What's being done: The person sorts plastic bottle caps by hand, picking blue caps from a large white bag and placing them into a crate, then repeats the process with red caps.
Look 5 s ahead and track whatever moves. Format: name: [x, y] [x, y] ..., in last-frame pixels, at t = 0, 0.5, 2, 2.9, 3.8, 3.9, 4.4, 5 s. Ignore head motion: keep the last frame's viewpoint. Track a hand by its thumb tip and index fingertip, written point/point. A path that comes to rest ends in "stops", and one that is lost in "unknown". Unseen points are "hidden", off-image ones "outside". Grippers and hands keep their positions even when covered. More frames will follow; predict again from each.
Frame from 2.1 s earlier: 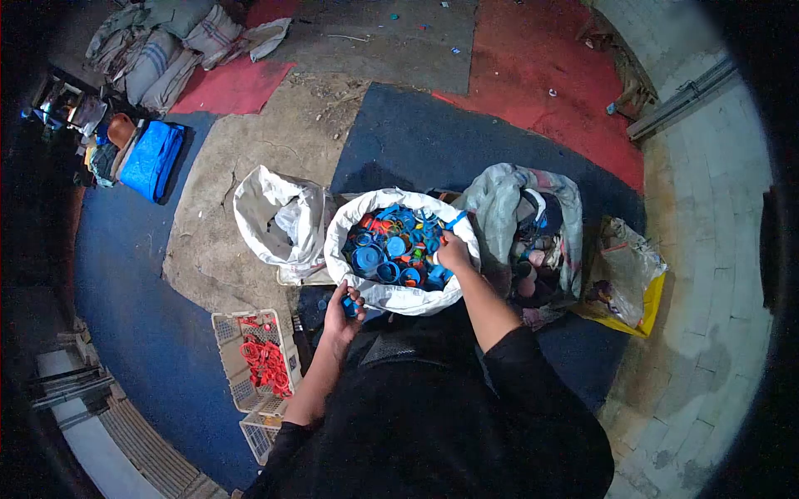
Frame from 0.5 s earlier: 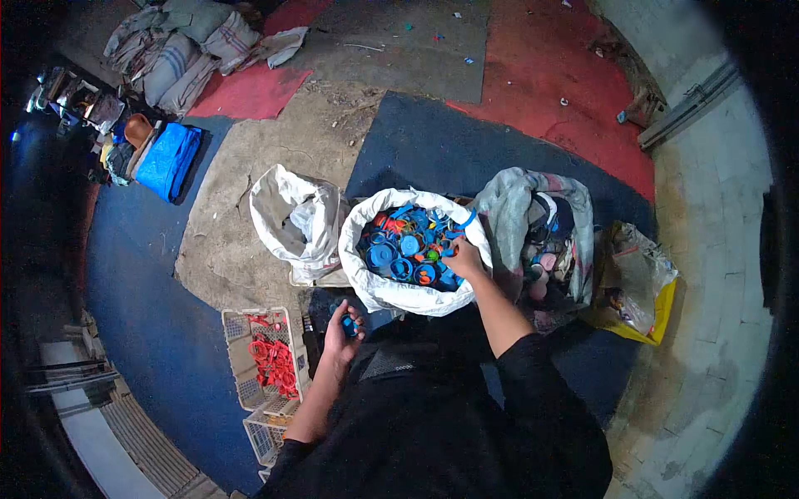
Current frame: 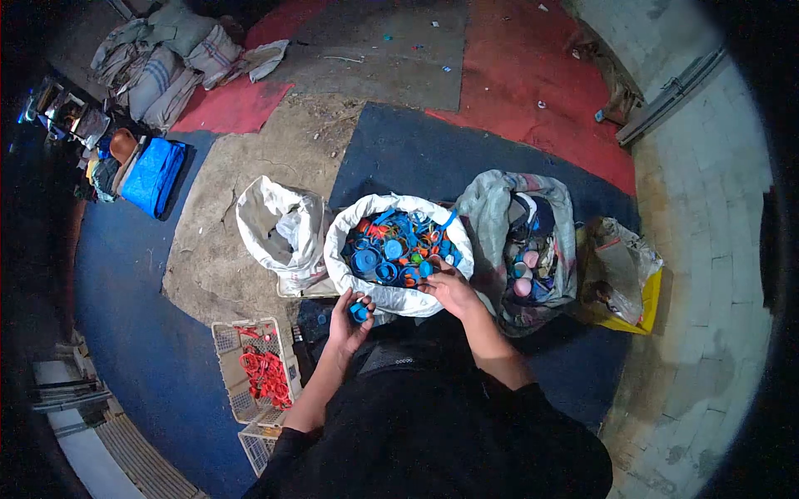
handful of blue bottle caps: [358, 312] [396, 289] [359, 296] [392, 276] [349, 305] [347, 306] [342, 311] [359, 298]
left hand: [348, 290]/[359, 297] [389, 265]/[401, 272] [352, 275]/[360, 284] [379, 252]/[397, 259] [343, 284]/[347, 297] [342, 284]/[345, 298] [336, 290]/[340, 303] [355, 276]/[358, 289]
right hand: [432, 276]/[427, 260] [418, 274]/[418, 267] [413, 280]/[419, 269] [408, 274]/[408, 260] [392, 279]/[399, 267] [397, 271]/[406, 266] [394, 279]/[397, 277] [427, 277]/[429, 272]

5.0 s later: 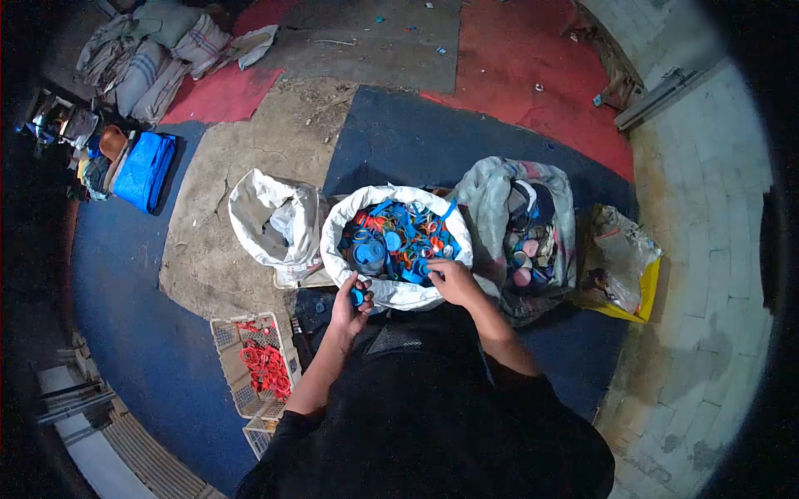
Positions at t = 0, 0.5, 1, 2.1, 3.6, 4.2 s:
handful of blue bottle caps: [358, 296] [365, 295] [382, 290] [357, 307] [346, 291] [385, 263]
blue bottle cap: [426, 269] [423, 254] [402, 257] hidden hidden hidden
blue bottle cap: hidden hidden hidden hidden [426, 254] [429, 236]
left hand: [353, 274]/[357, 287] [353, 270]/[368, 280] [362, 269]/[382, 271] [346, 284]/[356, 294] [334, 269]/[345, 277] [369, 242]/[385, 244]
right hand: [427, 273]/[429, 267] [436, 251]/[425, 241] [414, 255]/[412, 248] [395, 266]/[396, 259] [429, 254]/[429, 249] [442, 238]/[432, 231]

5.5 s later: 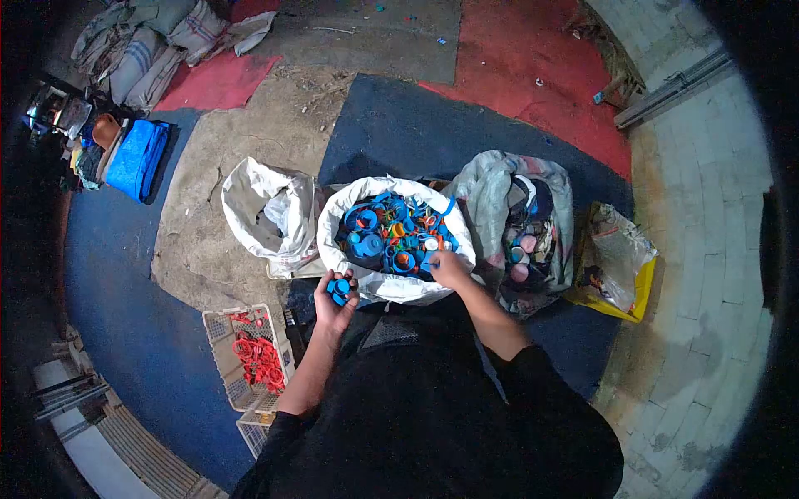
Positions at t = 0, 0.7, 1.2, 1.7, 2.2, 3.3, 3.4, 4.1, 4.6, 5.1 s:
handful of blue bottle caps: [340, 289] [344, 302] [349, 303] [398, 270] [396, 266] [341, 282] [342, 279] [359, 267] [383, 254] [376, 261]
blue bottle cap: hidden [421, 255] [432, 254] [451, 247] [402, 258] hidden hidden hidden hidden hidden
blue bottle cap: hidden hidden hidden hidden hidden [431, 241] [431, 241] [432, 241] [411, 238] [382, 258]
left hand: [329, 272]/[338, 279] [333, 283]/[341, 290] [338, 284]/[346, 290] [380, 246]/[400, 248] [387, 239]/[409, 243] [321, 266]/[336, 267] [321, 263]/[336, 264] [341, 246]/[358, 250] [365, 231]/[388, 232] [365, 239]/[380, 237]
right hand: [430, 267]/[432, 258] [421, 264]/[423, 250] [423, 261]/[430, 249] [463, 242]/[450, 238] [405, 282]/[403, 272] [425, 244]/[437, 228] [425, 245]/[437, 228] [437, 239]/[431, 234] [414, 243]/[414, 228] [389, 265]/[383, 259]

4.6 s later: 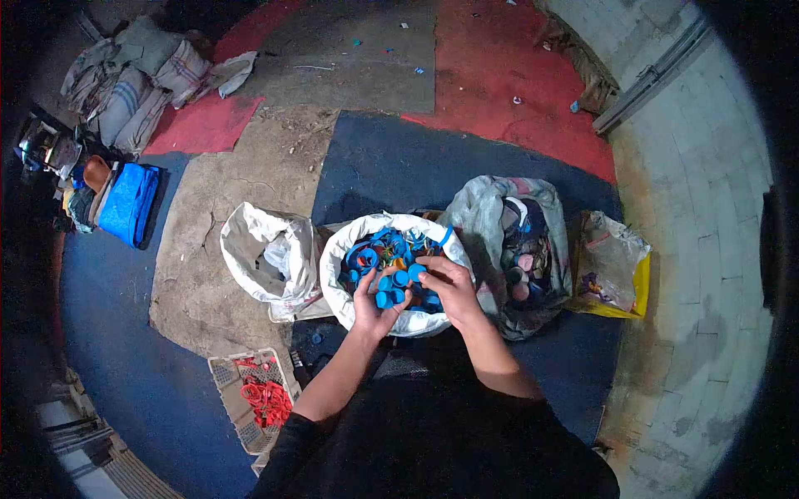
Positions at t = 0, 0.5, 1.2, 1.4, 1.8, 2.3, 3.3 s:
handful of blue bottle caps: [391, 291] [384, 298] [333, 336] [333, 341] [333, 343] [357, 328] [397, 293]
blue bottle cap: [417, 272] [392, 295] hidden hidden hidden hidden hidden
blue bottle cap: hidden hidden hidden hidden [416, 277] [443, 273] [405, 280]
left hand: [371, 270]/[393, 268] [372, 277]/[386, 274] [321, 321]/[329, 320] [320, 327]/[328, 326] [321, 330]/[329, 328] [344, 313]/[354, 314] [385, 272]/[402, 267]
right hand: [421, 277]/[419, 263] [399, 300]/[393, 295] [424, 278]/[422, 276] [408, 265]/[406, 256] [419, 280]/[417, 271] [447, 279]/[449, 268] [405, 288]/[413, 279]

